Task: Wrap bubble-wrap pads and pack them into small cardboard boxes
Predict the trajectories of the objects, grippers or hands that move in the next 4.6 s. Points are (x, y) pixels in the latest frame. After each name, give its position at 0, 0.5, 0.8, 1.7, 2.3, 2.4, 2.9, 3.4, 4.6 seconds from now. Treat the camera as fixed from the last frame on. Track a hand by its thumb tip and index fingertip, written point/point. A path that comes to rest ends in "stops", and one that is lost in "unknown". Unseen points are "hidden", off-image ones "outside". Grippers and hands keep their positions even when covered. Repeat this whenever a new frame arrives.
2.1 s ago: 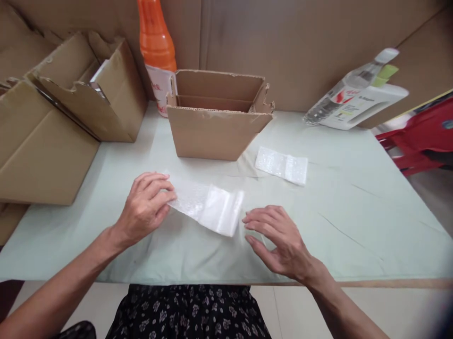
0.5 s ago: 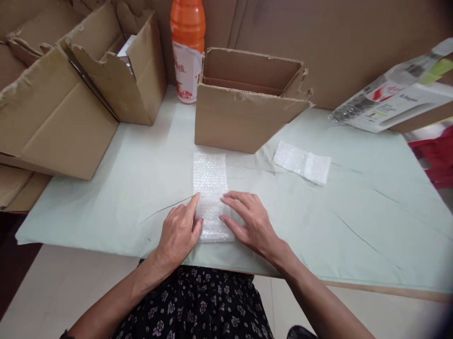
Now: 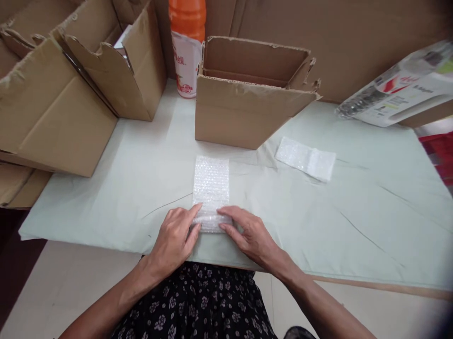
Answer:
bubble-wrap strip: (211, 196) (213, 202) (213, 196) (216, 215) (368, 144) (324, 143) (211, 140) (233, 128) (233, 128)
small cardboard box with red snack packets: (250, 94) (250, 94) (250, 94) (250, 94) (255, 98) (247, 109) (240, 137) (231, 131) (231, 131)
long bubble-wrap strip: (306, 158) (306, 158) (306, 158) (306, 158) (306, 158) (306, 158) (306, 158) (306, 158) (143, 167)
left hand: (197, 224)/(204, 206) (196, 225)/(205, 207) (190, 214)/(185, 193) (208, 215)/(207, 187) (220, 104)/(236, 104) (211, 125)/(227, 124) (193, 155)/(209, 156) (164, 161)/(149, 125) (141, 164)/(112, 137)
right hand: (224, 223)/(217, 216) (222, 229)/(216, 217) (221, 219)/(215, 211) (217, 224)/(210, 207) (355, 165)/(356, 155) unknown

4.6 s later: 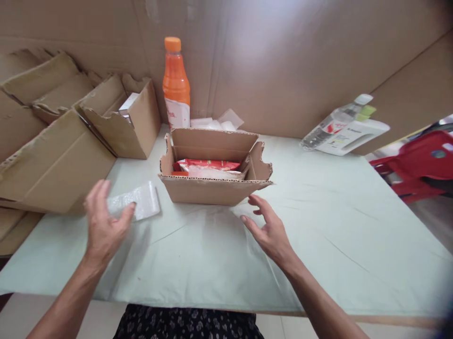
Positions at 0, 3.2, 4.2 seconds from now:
left hand: (133, 200)/(108, 178) (261, 237)/(272, 232) (215, 292)/(224, 290)

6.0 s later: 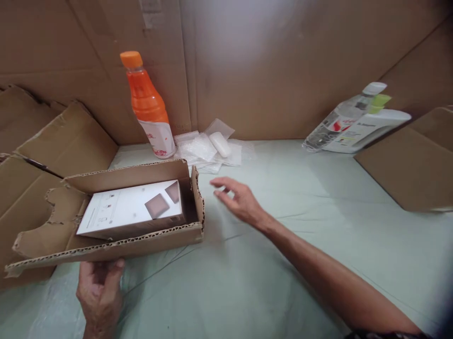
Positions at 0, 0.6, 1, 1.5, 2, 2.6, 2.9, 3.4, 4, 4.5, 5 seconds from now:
long bubble-wrap strip: (60, 306) (60, 306) (60, 306) (60, 306) (60, 306) (69, 331) outside outside (235, 303) (245, 290) (245, 290)
small cardboard box with white carton: hidden (120, 217) (129, 211) (155, 196) (158, 147) (151, 153) (151, 153) (151, 153) (151, 153) (151, 153) (155, 149)
short bubble-wrap sheet: hidden (220, 117) (236, 211) (241, 237) (241, 237) (204, 265) (166, 263) (146, 280) (146, 280) (175, 244) (183, 240)
right hand: (215, 191)/(207, 183) (225, 113)/(220, 116) (267, 233)/(262, 221) (201, 216)/(201, 193) (189, 172)/(191, 156) (205, 230)/(205, 228) (177, 247)/(177, 231) (169, 306)/(167, 271) (241, 237)/(240, 234) (201, 243)/(195, 231) (189, 166)/(191, 158)

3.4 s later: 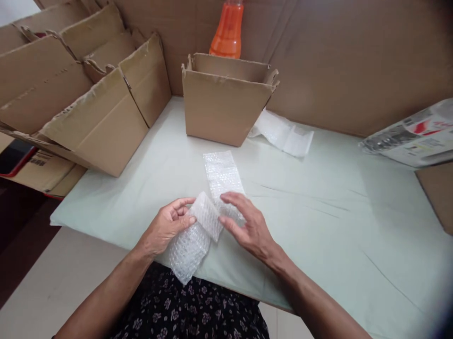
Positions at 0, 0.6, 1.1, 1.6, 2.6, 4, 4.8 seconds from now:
long bubble-wrap strip: (194, 237) (255, 241) (263, 238) (263, 238) (182, 209) (222, 216) (223, 202)
short bubble-wrap sheet: (224, 179) (224, 179) (221, 184) (220, 189) (228, 189) (227, 180) (227, 176)
left hand: (199, 218)/(197, 203) (212, 217)/(215, 207) (205, 181)/(209, 170) (196, 131)/(183, 110) (176, 210)/(161, 202) (204, 213)/(209, 217) (204, 223)/(220, 206)
right hand: (217, 216)/(216, 197) (280, 195)/(276, 196) (241, 191)/(236, 182) (246, 127)/(247, 121) (234, 164)/(235, 152) (236, 244)/(229, 220) (233, 218)/(225, 214)

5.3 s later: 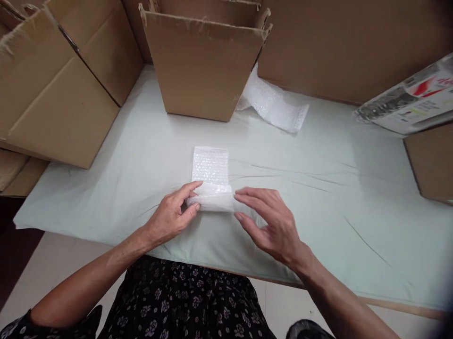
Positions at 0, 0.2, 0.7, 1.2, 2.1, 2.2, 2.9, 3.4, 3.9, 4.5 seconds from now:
long bubble-wrap strip: (211, 195) (211, 192) (210, 202) (208, 189) (231, 197) (236, 194) (254, 152) (274, 106) (268, 111) (276, 109)
small cardboard box with white carton: (202, 58) (202, 58) (202, 58) (202, 58) (202, 58) (202, 58) (200, 144) (197, 130) (206, 130) (206, 130)
short bubble-wrap sheet: (211, 169) (211, 169) (212, 186) (209, 184) (231, 196) (236, 193) (253, 152) (273, 104) (266, 109) (277, 107)
left hand: (198, 203)/(203, 183) (200, 193)/(202, 172) (195, 203)/(204, 181) (188, 186)/(183, 167) (207, 145)/(211, 110) (199, 98)/(203, 42) (147, 167)/(166, 158) (155, 157)/(171, 155) (184, 132)/(194, 145) (236, 128)/(252, 126)
right hand: (237, 213)/(230, 200) (224, 215)/(214, 208) (222, 208)/(212, 197) (217, 200)/(209, 189) (234, 186)/(233, 185) (241, 182)/(240, 182) unknown

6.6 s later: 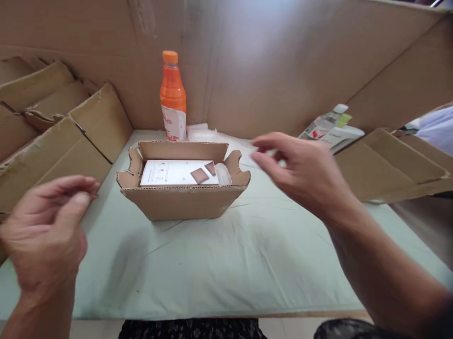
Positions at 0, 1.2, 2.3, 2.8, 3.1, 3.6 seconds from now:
long bubble-wrap strip: (223, 174) (261, 198) (277, 177) (271, 178) (301, 183) hidden
small cardboard box with white carton: (184, 182) (231, 204) (274, 217) (327, 233) (383, 238) outside
short bubble-wrap sheet: (223, 174) (261, 198) (277, 177) (271, 178) (301, 183) hidden
right hand: (249, 162)/(248, 160) (261, 232)/(261, 216) (270, 285)/(277, 243) (276, 273)/(339, 265) (341, 278)/(427, 283) outside

